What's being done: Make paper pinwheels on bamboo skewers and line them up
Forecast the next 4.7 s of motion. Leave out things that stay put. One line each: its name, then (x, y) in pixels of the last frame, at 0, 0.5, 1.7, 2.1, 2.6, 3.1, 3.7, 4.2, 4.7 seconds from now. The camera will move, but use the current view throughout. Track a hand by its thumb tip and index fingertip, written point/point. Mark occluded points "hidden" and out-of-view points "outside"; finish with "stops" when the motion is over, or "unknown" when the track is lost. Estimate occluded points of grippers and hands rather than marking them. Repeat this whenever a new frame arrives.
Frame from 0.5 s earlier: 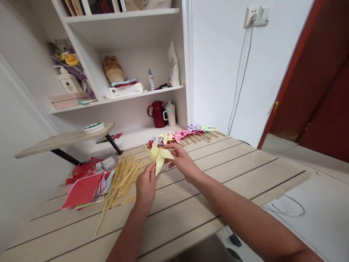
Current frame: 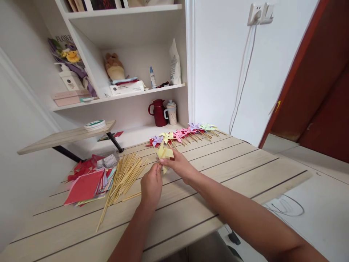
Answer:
pale yellow paper pinwheel: (164, 155) (162, 154) (164, 153) (168, 148) (164, 154) (164, 160) (159, 160) (148, 156) (159, 156)
bamboo skewer: (156, 171) (157, 170) (161, 169) (135, 165) hidden hidden hidden hidden hidden
small metal thumbtack: hidden hidden hidden hidden hidden hidden hidden (145, 156) (157, 157)
left hand: (159, 167)/(162, 168) (158, 167)/(162, 167) (161, 168)/(165, 165) (137, 165)/(138, 167) (138, 164)/(129, 153) (160, 166)/(164, 159) (154, 165)/(157, 164) (147, 160)/(144, 164) (159, 162)/(158, 169)
right hand: (158, 160)/(159, 153) (164, 151)/(166, 163) (167, 153)/(169, 164) (170, 147)/(170, 159) (166, 155)/(168, 162) (162, 160)/(165, 166) (161, 155)/(164, 164) (167, 148)/(165, 151) (162, 154)/(162, 153)

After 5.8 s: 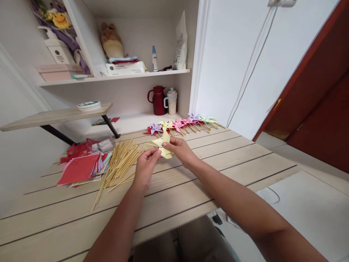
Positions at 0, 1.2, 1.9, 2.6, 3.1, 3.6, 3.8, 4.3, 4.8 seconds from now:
pale yellow paper pinwheel: (162, 145) (154, 145) (153, 148) (153, 146) (143, 148) (145, 145) (148, 144) (163, 145) (163, 146)
small metal thumbtack: (160, 147) hidden hidden hidden (165, 158) (167, 162) stops
left hand: (161, 151)/(161, 150) (157, 152)/(157, 153) (157, 152)/(158, 152) (154, 151)/(155, 152) (145, 150)/(145, 151) (146, 148)/(145, 149) (149, 147)/(148, 148) (162, 152)/(161, 153) (162, 152)/(161, 153)
right hand: (161, 144)/(161, 146) (160, 149)/(157, 146) (160, 147)/(158, 148) (161, 148)/(160, 148) (172, 159)/(169, 161) (168, 144)/(165, 144) (169, 133)/(166, 131) (161, 143)/(162, 149) (162, 147)/(163, 150)

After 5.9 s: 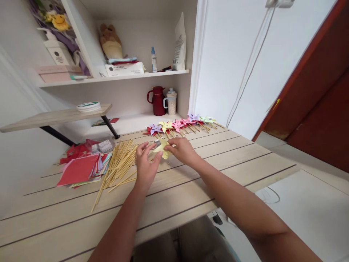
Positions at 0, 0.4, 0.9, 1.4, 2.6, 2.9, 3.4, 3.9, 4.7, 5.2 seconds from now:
pale yellow paper pinwheel: (162, 148) (160, 152) (158, 146) (160, 146) (151, 146) (152, 149) (145, 150) stops
left hand: (161, 152)/(157, 145) (158, 153)/(157, 154) (155, 150)/(154, 151) (158, 151)/(157, 153) (149, 148)/(149, 147) (148, 149)/(149, 150) (145, 149)/(145, 152) stops
right hand: (165, 147)/(169, 152) (162, 151)/(166, 155) (163, 140)/(160, 146) (160, 149)/(161, 148) (157, 149)/(161, 145) (155, 153)/(159, 149) (155, 158)/(156, 156) (159, 144)/(157, 143) (151, 161)/(152, 158) (155, 150)/(151, 146)

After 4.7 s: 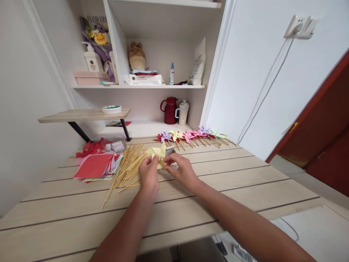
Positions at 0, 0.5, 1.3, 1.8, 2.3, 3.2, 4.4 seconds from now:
left hand: (159, 155)/(157, 159) (160, 155)/(159, 158) (165, 156)/(164, 159) (165, 156)/(163, 159) (165, 154)/(162, 159) (163, 154)/(159, 158) (167, 155)/(164, 156)
right hand: (164, 167)/(165, 164) (169, 157)/(165, 152) (167, 163)/(165, 162) (167, 161)/(169, 164) (174, 157)/(171, 150) (165, 163)/(165, 164) (169, 157)/(173, 162)

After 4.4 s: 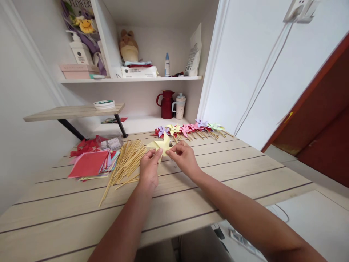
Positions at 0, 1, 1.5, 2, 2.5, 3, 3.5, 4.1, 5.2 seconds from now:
pale yellow paper pinwheel: (162, 146) (167, 147) (169, 148) (172, 147) (171, 148) (172, 149) (173, 150) (171, 151) (160, 147)
left hand: (164, 149)/(162, 151) (164, 150)/(163, 151) (167, 151)/(166, 153) (157, 144)/(164, 147) (170, 153)/(167, 151) (164, 155)/(155, 137) (169, 153)/(171, 152) (167, 152)/(170, 153) (160, 151)/(158, 152)
right hand: (166, 151)/(170, 156) (169, 151)/(167, 147) (168, 151)/(169, 149) (172, 149)/(172, 147) (170, 151)/(171, 150) (173, 151)/(172, 149) (172, 152)/(170, 152) (171, 151)/(169, 152) (169, 149)/(168, 141)

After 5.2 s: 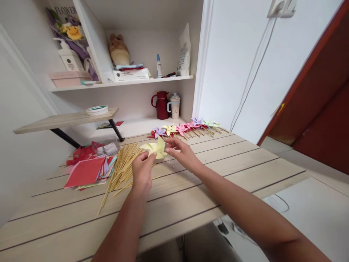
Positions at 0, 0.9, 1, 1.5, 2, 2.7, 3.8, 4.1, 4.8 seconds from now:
pale yellow paper pinwheel: (156, 149) (160, 151) (162, 151) (164, 153) (162, 152) (151, 151) (154, 151) stops
left hand: (157, 153)/(155, 154) (160, 155)/(158, 156) (162, 155)/(160, 157) (166, 155)/(164, 154) (165, 155)/(162, 154) (154, 153)/(149, 152) (157, 153)/(151, 155) stops
right hand: (165, 150)/(164, 143) (170, 143)/(170, 140) (170, 144)/(170, 138) (170, 146)/(173, 146) (171, 141)/(170, 141) (172, 152)/(170, 154) (176, 169)/(175, 167) stops

